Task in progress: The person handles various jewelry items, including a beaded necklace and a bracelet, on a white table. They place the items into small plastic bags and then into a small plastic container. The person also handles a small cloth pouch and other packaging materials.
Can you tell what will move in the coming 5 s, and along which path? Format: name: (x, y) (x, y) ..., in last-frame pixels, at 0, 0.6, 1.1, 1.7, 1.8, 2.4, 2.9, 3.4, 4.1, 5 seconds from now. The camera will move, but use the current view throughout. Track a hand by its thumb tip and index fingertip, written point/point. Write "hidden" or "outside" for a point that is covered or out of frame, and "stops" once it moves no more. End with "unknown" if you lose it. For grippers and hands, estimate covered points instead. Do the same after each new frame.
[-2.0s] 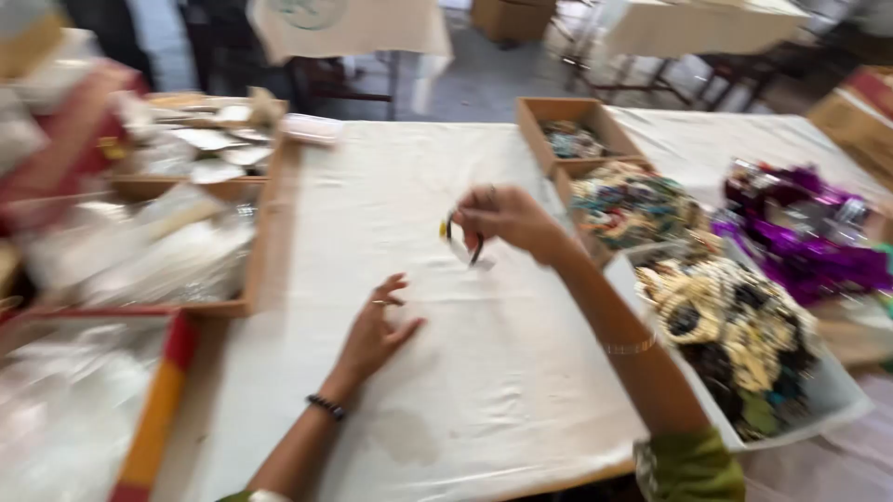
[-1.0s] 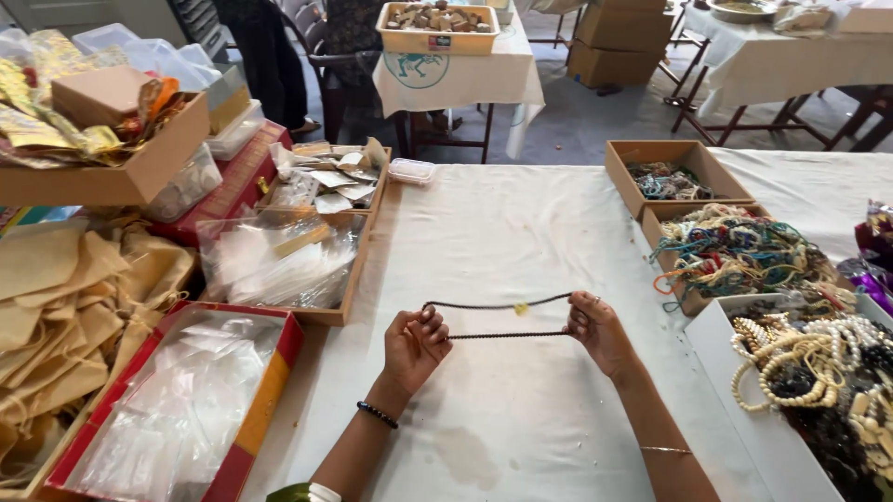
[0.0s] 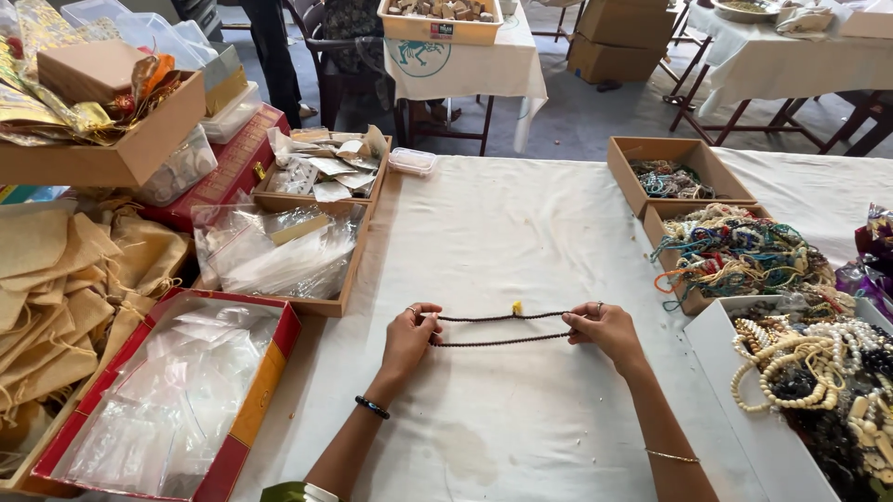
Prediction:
dark beaded necklace with yellow tassel: (502, 329) (503, 324) (504, 329) (505, 327) (503, 327) (505, 326) (507, 329) (503, 325) (504, 323) (512, 357)
left hand: (434, 316)/(441, 311) (437, 317)/(437, 315) (438, 317)/(437, 316) (438, 315)/(435, 314) (437, 317)/(433, 317) (441, 318)/(437, 313) (441, 314)/(439, 309) (439, 315)/(435, 310) (436, 316)/(435, 306) (484, 341)/(509, 357)
right hand: (566, 315)/(568, 319) (560, 318)/(566, 317) (561, 325)/(567, 324) (559, 326)/(567, 323) (558, 327)/(565, 323) (561, 325)/(569, 323) (562, 325)/(569, 321) (560, 326)/(567, 321) (563, 326)/(570, 320) (536, 319)/(533, 317)

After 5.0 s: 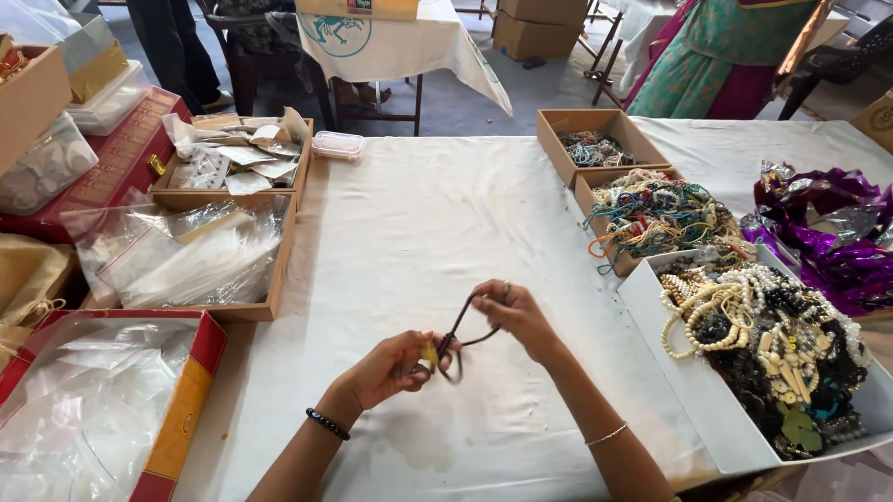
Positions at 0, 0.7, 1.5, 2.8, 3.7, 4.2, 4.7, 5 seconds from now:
dark beaded necklace with yellow tassel: (455, 344) (450, 352) (457, 357) (420, 332) (437, 335) (597, 246) (776, 270) (716, 263)
left hand: (424, 332)/(451, 345) (429, 342)/(457, 350) (430, 341)/(461, 362) (428, 344)/(430, 342) (419, 319)/(436, 337) (613, 218)/(604, 241) (775, 284)/(773, 289) (672, 242)/(675, 247)
right hand: (476, 303)/(472, 301) (466, 317)/(465, 314) (475, 316)/(468, 310) (443, 346)/(441, 339) (447, 337)/(430, 316) (476, 307)/(471, 315) (481, 340)/(470, 329) (484, 333)/(469, 329)

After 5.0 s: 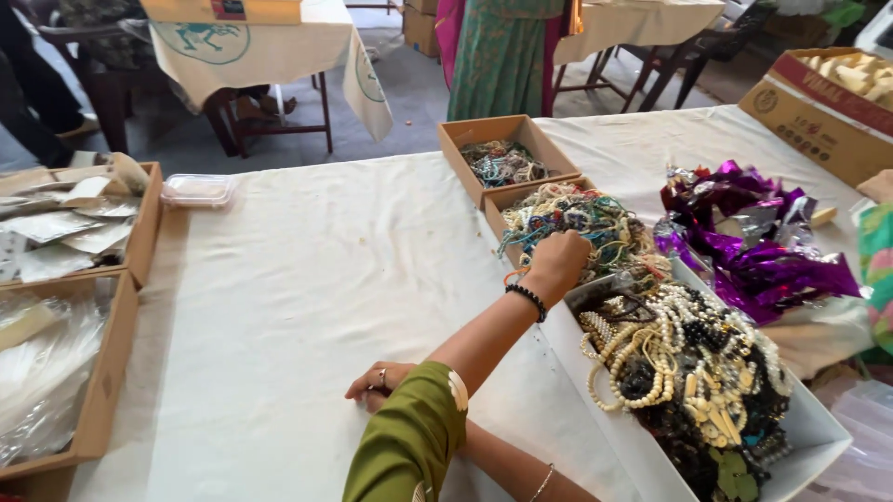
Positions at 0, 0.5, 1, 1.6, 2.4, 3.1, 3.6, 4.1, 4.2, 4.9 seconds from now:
thin teal bead strand: hidden (572, 214) (382, 391) (350, 388) (350, 376) (369, 400) (349, 397) (336, 371) (330, 369) (337, 405)
left hand: (570, 256)/(574, 260) (574, 186)/(572, 191) (385, 330)/(382, 323) (330, 364)/(335, 391) (300, 374)/(304, 389) (320, 372)/(380, 394) (303, 373)/(363, 386) (290, 365)/(345, 360) (285, 367)/(337, 358) (350, 414)/(347, 411)
right hand: (369, 396)/(353, 394) (384, 379)/(381, 367) (426, 323)/(425, 300) (405, 335)/(397, 329) (397, 343)/(393, 347) (378, 358)/(375, 362) (369, 391)/(358, 384) (366, 383)/(361, 372) (362, 390)/(360, 379) (351, 412)/(324, 381)

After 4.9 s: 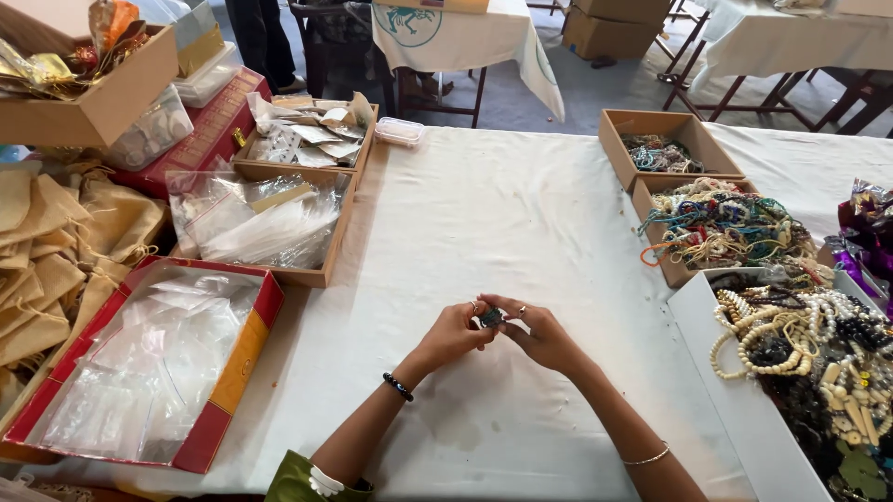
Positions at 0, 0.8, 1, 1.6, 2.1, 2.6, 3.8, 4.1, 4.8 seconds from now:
thin teal bead strand: (490, 318) (490, 312) (497, 314) (505, 310) (522, 309) (520, 312) (482, 342) (483, 345) (490, 340)
left hand: (497, 330)/(493, 328) (487, 319)/(469, 277) (491, 322)/(474, 270) (491, 314)/(482, 285) (238, 261)/(243, 253) (163, 284)/(168, 283) (458, 352)/(454, 324) outside/(291, 437) (479, 342)/(470, 323)
right hand: (501, 325)/(486, 294) (496, 322)/(493, 301) (502, 319)/(497, 308) (507, 316)/(505, 309) (525, 314)/(529, 305) (524, 316)/(526, 307) (491, 342)/(498, 340) stops

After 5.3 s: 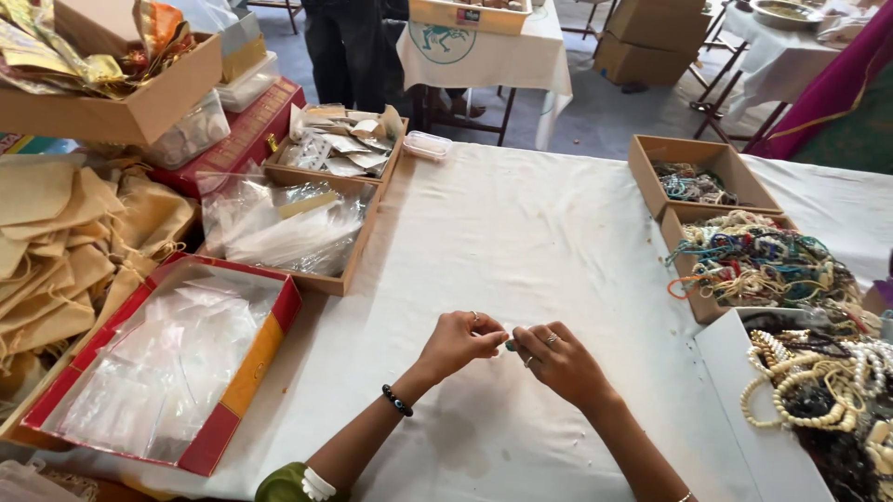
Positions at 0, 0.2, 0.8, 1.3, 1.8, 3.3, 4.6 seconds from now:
thin teal bead strand: (512, 344) (503, 350) (502, 356) (500, 351) (504, 351) hidden (532, 336)
left hand: (504, 333)/(503, 334) (496, 332)/(494, 333) (491, 350)/(492, 346) (493, 332)/(488, 328) (491, 330)/(486, 327) (504, 357)/(522, 318) (505, 352)/(502, 308)
right hand: (521, 347)/(525, 345) (518, 353)/(511, 344) (515, 363)/(499, 339) (511, 354)/(508, 343) (510, 351)/(513, 345) (517, 355)/(512, 339) (541, 337)/(539, 328)

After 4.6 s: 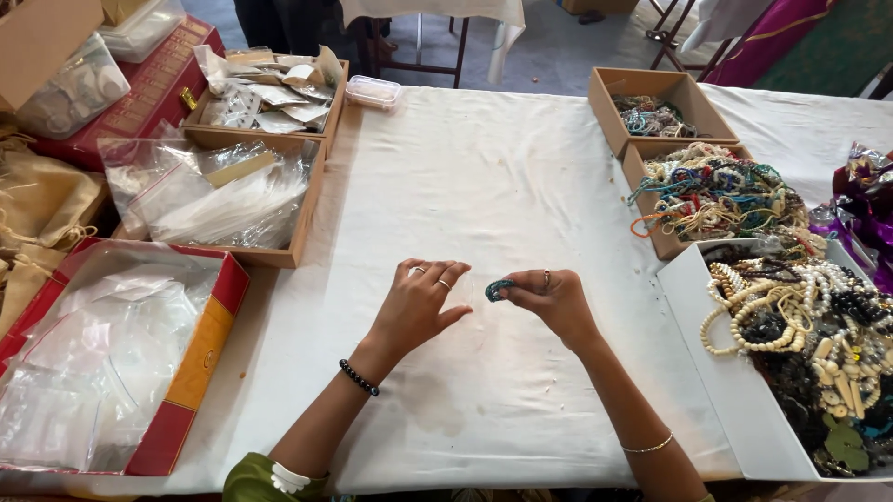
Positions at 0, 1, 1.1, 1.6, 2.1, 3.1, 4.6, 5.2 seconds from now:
thin teal bead strand: (497, 290) (484, 293) (486, 292) (483, 296) (480, 301) hidden (475, 308) hidden
small clear plastic bag: (472, 290) (475, 297) (476, 297) (483, 308) (477, 304) (483, 314) (475, 297) (479, 279)
left hand: (470, 310)/(464, 265) (484, 317)/(478, 275) (484, 318)/(481, 276) (489, 321)/(488, 285) (490, 321)/(480, 281) (493, 331)/(492, 291) (470, 285)/(473, 287) (461, 281)/(463, 272)
right hand: (506, 291)/(503, 282) (488, 299)/(484, 290) (489, 299)/(484, 290) (482, 303)/(476, 301) (494, 297)/(479, 303) (481, 312)/(479, 300) (499, 289)/(492, 278) (506, 278)/(499, 273)

